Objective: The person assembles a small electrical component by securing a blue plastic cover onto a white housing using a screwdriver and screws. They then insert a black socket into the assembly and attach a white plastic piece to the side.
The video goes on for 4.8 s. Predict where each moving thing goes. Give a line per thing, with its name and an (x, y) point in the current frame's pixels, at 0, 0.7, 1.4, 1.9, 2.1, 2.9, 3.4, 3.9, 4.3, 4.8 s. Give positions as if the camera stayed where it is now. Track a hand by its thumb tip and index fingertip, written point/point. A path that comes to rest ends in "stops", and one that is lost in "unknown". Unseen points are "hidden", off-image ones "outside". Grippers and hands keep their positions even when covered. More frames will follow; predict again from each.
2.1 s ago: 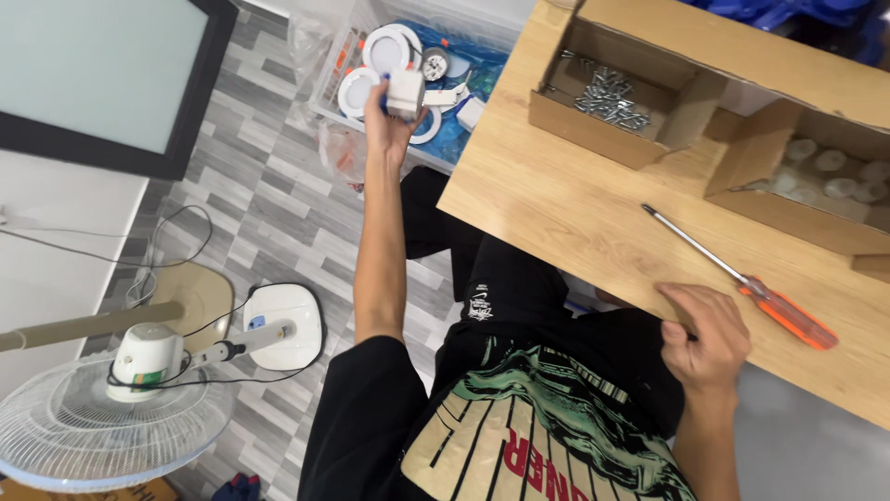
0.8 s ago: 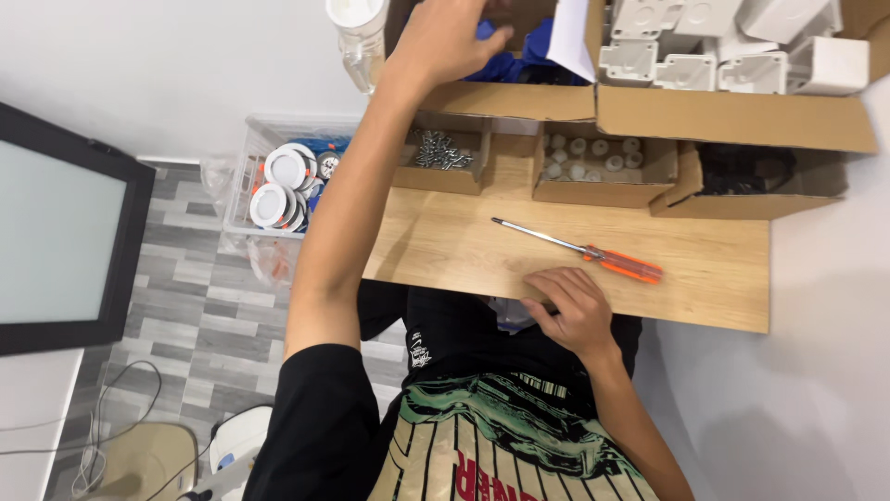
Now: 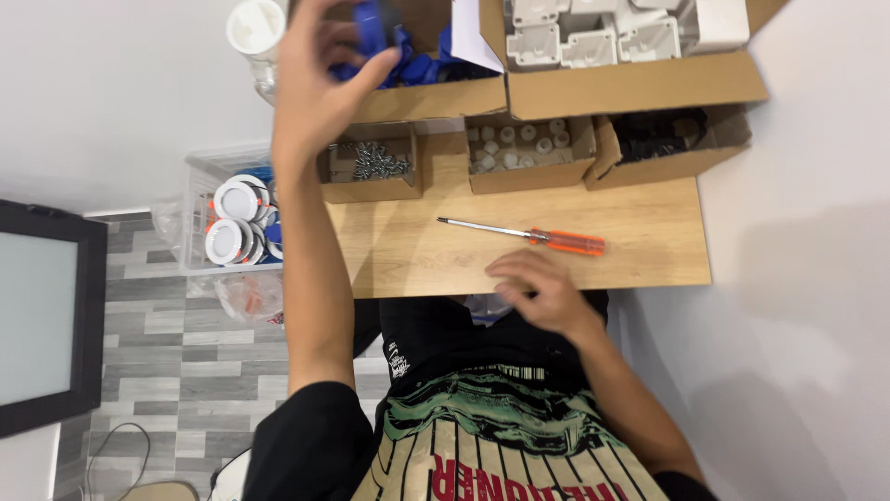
blue lidded socket with black core: (370, 28) (477, 266) (475, 275) (477, 271) (480, 277) (495, 270) stops
black rubber gasket: hidden hidden hidden hidden hidden (527, 283) (503, 287) (498, 266) stops
left hand: (394, 57)/(362, 1) (491, 290)/(474, 252) (500, 284)/(460, 284) (483, 294)/(468, 280) (492, 302)/(470, 277) (514, 297)/(485, 257) (490, 296)/(493, 300) (489, 275)/(492, 277) stops
right hand: (498, 286)/(493, 273) (623, 130)/(638, 139) (638, 142)/(684, 122) (698, 130)/(681, 122) (694, 133)/(701, 127) (538, 268)/(549, 244) (524, 274)/(528, 257) (513, 272)/(512, 270) stops

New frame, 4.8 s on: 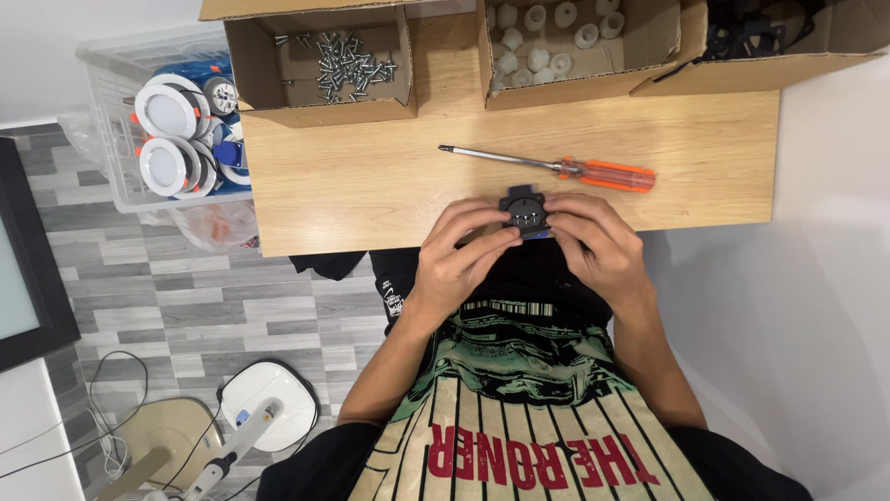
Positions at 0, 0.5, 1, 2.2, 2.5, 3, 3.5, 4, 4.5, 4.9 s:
blue lidded socket with black core: (524, 213) (525, 213) (527, 217) (523, 223) (523, 223) (523, 223) (523, 224) (529, 228) (531, 226) (557, 216)
black rubber gasket: (524, 210) (525, 210) (527, 213) (524, 220) (524, 220) (524, 219) (524, 222) (531, 225) (534, 224) (560, 217)
left hand: (519, 231)/(522, 229) (523, 231)/(523, 229) (518, 234)/(517, 231) (524, 243)/(499, 223) (525, 242)/(498, 225) (527, 242)/(498, 227) (525, 241)/(499, 232) (533, 244)/(512, 233) (518, 223)/(519, 211) (542, 213)/(547, 202)
right hand: (548, 216)/(545, 216) (544, 218)/(545, 220) (542, 227)/(541, 233) (546, 237)/(541, 242) (546, 238)/(541, 243) (544, 238)/(539, 242) (557, 211)/(545, 200) (547, 216)/(543, 213) (549, 219)/(546, 213) (595, 205)/(557, 174)

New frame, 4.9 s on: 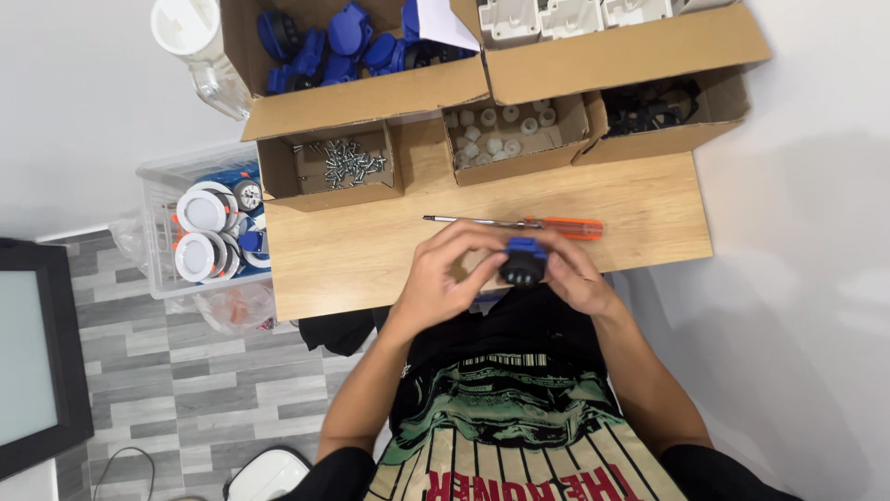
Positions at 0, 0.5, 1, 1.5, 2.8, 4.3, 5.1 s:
blue lidded socket with black core: (523, 262) (538, 233) (536, 238) (542, 233) (487, 293) (465, 264) (468, 265)
black rubber gasket: (523, 260) (537, 231) (534, 235) (543, 232) hidden hidden hidden
white square plastic housing: hidden hidden hidden (441, 203) (459, 258) (465, 268) (467, 269)
left hand: (504, 257)/(507, 247) (520, 2)/outside unknown
right hand: (552, 248)/(519, 227) (558, 240)/(539, 207) (556, 242)/(530, 206) (567, 244)/(542, 204) (521, 296)/(501, 258) (478, 291)/(483, 231) (478, 288)/(482, 239)

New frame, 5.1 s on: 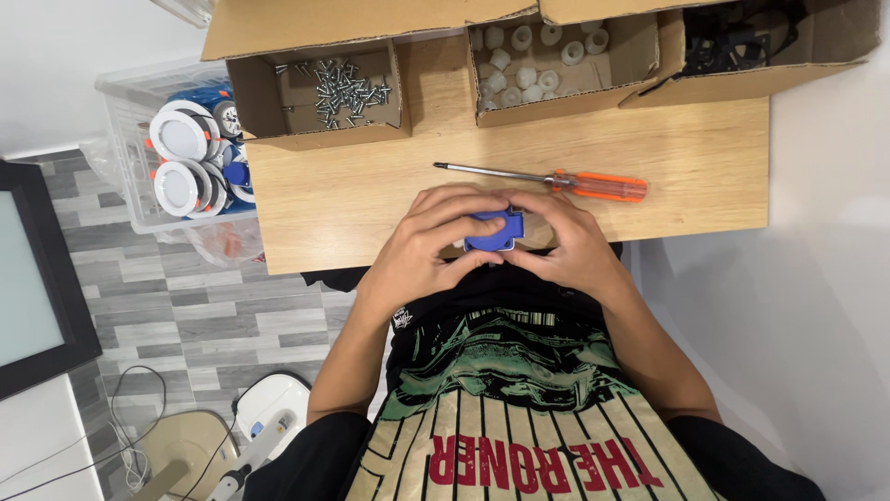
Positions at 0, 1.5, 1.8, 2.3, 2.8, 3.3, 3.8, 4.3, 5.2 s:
blue lidded socket with black core: (491, 231) (497, 228) (498, 227) (496, 228) (493, 230) (493, 230) (492, 228) (489, 235) (499, 254)
small white plastic cable gland: hidden hidden hidden hidden (568, 192) (542, 306) (564, 247) (543, 240) (539, 249)
left hand: (507, 258)/(503, 226) (684, 58)/(579, 75) (688, 54)/(587, 61) (683, 55)/(564, 82) (553, 239)/(567, 201) (549, 323)/(545, 313) (525, 261)/(503, 220) (521, 256)/(502, 225) (527, 273)/(511, 250)
right hand: (495, 249)/(505, 193) (494, 252)/(516, 210) (492, 254)/(515, 210) (491, 257)/(515, 208) (566, 245)/(569, 218) (534, 307)/(543, 303) (556, 254)/(568, 247) (541, 244)/(546, 233) (536, 249)/(537, 243)

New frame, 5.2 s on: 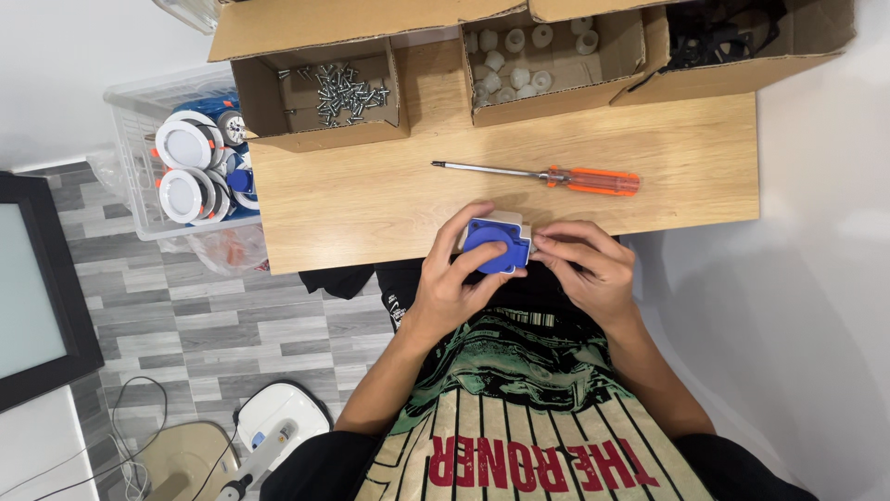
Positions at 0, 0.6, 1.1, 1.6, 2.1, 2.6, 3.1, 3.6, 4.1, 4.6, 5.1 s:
blue lidded socket with black core: (495, 246) (496, 256) (486, 252) (490, 248) (482, 231) (486, 235) (486, 227) (480, 226) (486, 231) (492, 219) (494, 223)
white square plastic housing: (496, 237) (497, 243) (487, 241) (491, 236) (480, 232) (485, 235) (483, 225) (477, 223) (486, 231) (492, 225) (493, 226)
small white plastic cable gland: (534, 244) (535, 243) (525, 235) (527, 224) hidden hidden hidden hidden hidden hidden hidden
orange-handled screwdriver: (549, 175) (549, 175) (549, 175) (549, 175) (552, 180) (568, 156) (409, 81) (305, 80) (282, 94) (397, 123) (665, 212)
small silver screw: hidden hidden hidden hidden hidden hidden hidden hidden hidden (233, 130) (421, 185)
left hand: (523, 267)/(506, 243) (522, 274)/(512, 258) (510, 274)/(495, 248) (513, 265)/(494, 242) (510, 261)/(482, 227) (512, 264)/(488, 226) (512, 255)/(486, 220) (502, 249)/(480, 217) (504, 254)/(491, 218) (512, 245)/(496, 207) (401, 227)/(374, 192)
right hand: (531, 243)/(532, 237) (534, 253)/(538, 231) (521, 259)/(527, 223) (531, 223)/(534, 233) (564, 193)/(571, 172) (634, 166)/(661, 140) (462, 106)/(465, 80) (340, 108)/(325, 88) (304, 118)/(290, 102) (448, 156)/(457, 133) (798, 277)/(823, 237)

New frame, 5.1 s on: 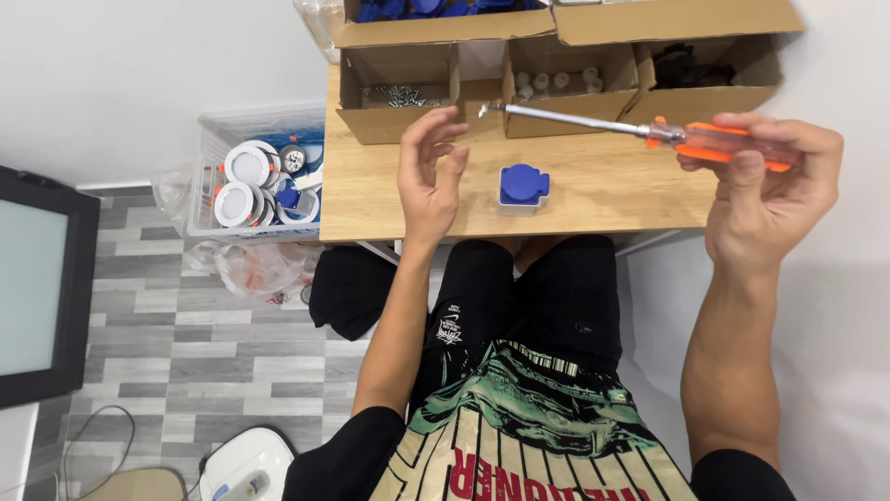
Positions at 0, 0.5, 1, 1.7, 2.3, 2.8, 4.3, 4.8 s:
orange-handled screwdriver: (656, 132) (659, 169) (650, 171) (629, 163) (623, 163) (660, 86) (586, 93) (578, 97)
small silver screw: (484, 109) (496, 150) (497, 154) (499, 151) (494, 165) (546, 139) stops
left hand: (462, 147)/(447, 117) (494, 159)/(494, 144) (497, 163)/(494, 156) (499, 159)/(497, 153) (497, 173)/(494, 169) (549, 182)/(531, 150) (551, 209)/(525, 162) (550, 211)/(524, 163)
right hand: (748, 148)/(763, 132) (755, 184)/(766, 168) (739, 188)/(751, 175) (703, 182)/(715, 167) (707, 172)/(725, 155) (759, 44)/outside (596, 63)/outside (562, 87)/outside

